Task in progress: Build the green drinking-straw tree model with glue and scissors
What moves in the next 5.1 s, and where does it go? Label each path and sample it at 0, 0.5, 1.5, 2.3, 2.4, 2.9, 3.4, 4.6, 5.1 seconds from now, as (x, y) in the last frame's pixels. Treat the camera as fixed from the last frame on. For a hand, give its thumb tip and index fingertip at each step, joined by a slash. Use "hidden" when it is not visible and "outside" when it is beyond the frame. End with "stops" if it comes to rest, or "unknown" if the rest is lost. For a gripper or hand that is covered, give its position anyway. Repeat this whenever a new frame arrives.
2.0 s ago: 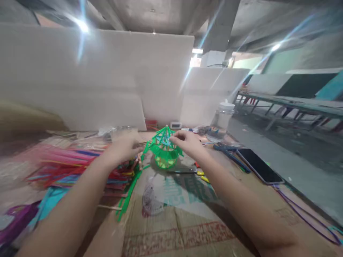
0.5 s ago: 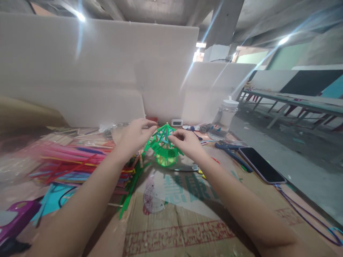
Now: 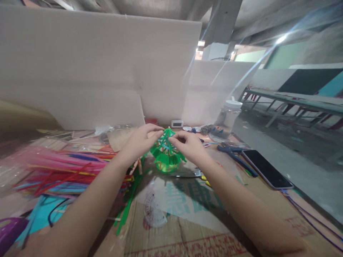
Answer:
long green straw: hidden hidden (136, 173) (151, 139) (166, 161) (160, 179) stops
blue hot glue gun: hidden (189, 136) (189, 136) (189, 136) (189, 136) (189, 136) (189, 134) (207, 130) (200, 137)
left hand: (163, 132)/(165, 131) (141, 145)/(141, 148) (144, 153)/(141, 157) (154, 138)/(150, 137) (176, 155)/(173, 154) (155, 129)/(153, 129) (163, 132)/(164, 132) (161, 129)/(163, 127) (170, 137)/(169, 130)
right hand: (169, 139)/(171, 145) (193, 140)/(195, 146) (208, 146)/(210, 149) (200, 143)/(192, 143) (194, 145)/(184, 142) (196, 149)/(202, 158) (193, 139)/(193, 133) (197, 139)/(193, 136) (189, 144)/(196, 143)

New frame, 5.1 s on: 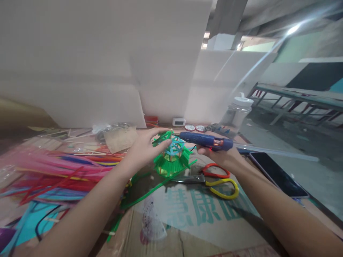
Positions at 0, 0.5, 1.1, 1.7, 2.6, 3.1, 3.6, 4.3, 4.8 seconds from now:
blue hot glue gun: (206, 141) (206, 142) (205, 142) (205, 142) (205, 142) (204, 141) (213, 148) (207, 149) (207, 149)
right hand: (193, 149)/(201, 147) (193, 150)/(199, 147) (193, 149)/(192, 144) (193, 148)/(193, 145) (192, 150)/(193, 142) (192, 148)/(192, 142) (205, 158)/(210, 163) (199, 160)/(195, 152) (198, 160)/(195, 154)

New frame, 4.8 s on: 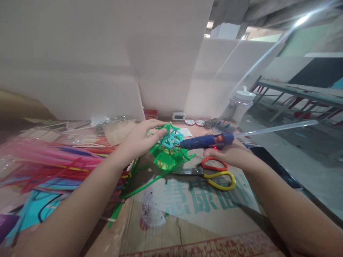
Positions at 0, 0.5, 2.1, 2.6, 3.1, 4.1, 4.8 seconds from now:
green tree model: (168, 148) (168, 148) (168, 148) (168, 148) (168, 148) (176, 154) (176, 154)
long green straw: (159, 178) (159, 178) (159, 178) (159, 178) (159, 178) (159, 178) (198, 150)
blue hot glue gun: (207, 141) (207, 142) (208, 143) hidden hidden (194, 128) (196, 127)
left hand: (167, 130)/(169, 125) (168, 130)/(170, 126) (168, 131)/(170, 125) (168, 130)/(170, 125) (168, 130)/(170, 125) (154, 183)/(152, 183) (189, 179)/(185, 183)
right hand: (197, 152)/(194, 146) (198, 153)/(197, 150) (197, 155)/(206, 153) unknown

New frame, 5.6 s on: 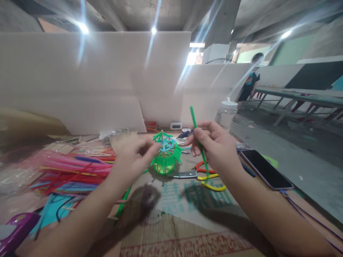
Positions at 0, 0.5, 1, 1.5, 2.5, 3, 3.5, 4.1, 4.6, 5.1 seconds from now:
long green straw: (202, 147) (202, 146) (213, 132) (181, 174) (185, 175) (186, 175) (183, 178) (179, 183) (175, 185) (174, 185)
left hand: (162, 147)/(159, 154) (163, 143)/(168, 140) (137, 123)/(137, 135) (138, 125)/(137, 119) (160, 136)/(161, 133) stops
right hand: (195, 126)/(197, 127) (197, 123)/(197, 126) (210, 120)/(212, 129) (172, 140)/(175, 147) (168, 145)/(170, 147) (167, 146)/(168, 146) (165, 146)/(169, 145) (165, 152)/(167, 159) (163, 153)/(163, 162) (165, 155)/(165, 162)

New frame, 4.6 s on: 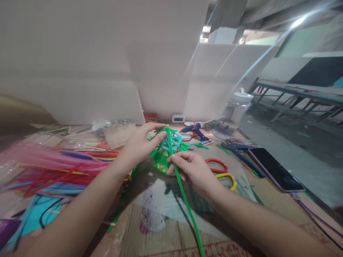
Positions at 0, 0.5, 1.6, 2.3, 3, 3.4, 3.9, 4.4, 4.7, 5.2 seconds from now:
long green straw: (183, 192) (181, 190) (182, 188) (180, 188) (178, 189) (180, 186) (180, 186) (181, 186) (180, 186) (178, 183)
left hand: (167, 133)/(167, 127) (167, 132)/(167, 128) (167, 132)/(168, 129) (166, 132)/(167, 128) (171, 134)/(167, 128) (162, 128)/(163, 125) (165, 131)/(167, 128) (165, 132)/(168, 130) (164, 131)/(166, 128) (164, 143)/(165, 125)
right hand: (170, 154)/(168, 163) (171, 155)/(170, 162) (167, 133)/(168, 138) (179, 134)/(180, 141) (172, 158)/(173, 165) (171, 132)/(170, 136) (168, 132)/(166, 136) (168, 132)/(165, 135) (177, 130)/(179, 141) (172, 156)/(170, 162)

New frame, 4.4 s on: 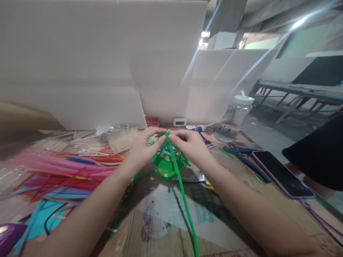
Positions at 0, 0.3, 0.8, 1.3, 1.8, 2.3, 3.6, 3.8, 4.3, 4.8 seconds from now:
left hand: (166, 137)/(169, 134) (165, 135)/(166, 132) (165, 148)/(166, 130) (168, 151)/(167, 131) (168, 151)/(167, 133) (166, 145)/(165, 130) (165, 140)/(168, 132) (166, 140)/(168, 132) (166, 140)/(168, 132) (162, 141)/(165, 131)
right hand: (169, 136)/(166, 140) (177, 135)/(180, 146) (173, 160)/(171, 167) (173, 159)/(173, 167) (171, 159)/(173, 168) (171, 160)/(172, 167) (169, 138)/(166, 141) (168, 138)/(166, 141) (172, 134)/(171, 138) (182, 156)/(182, 163)

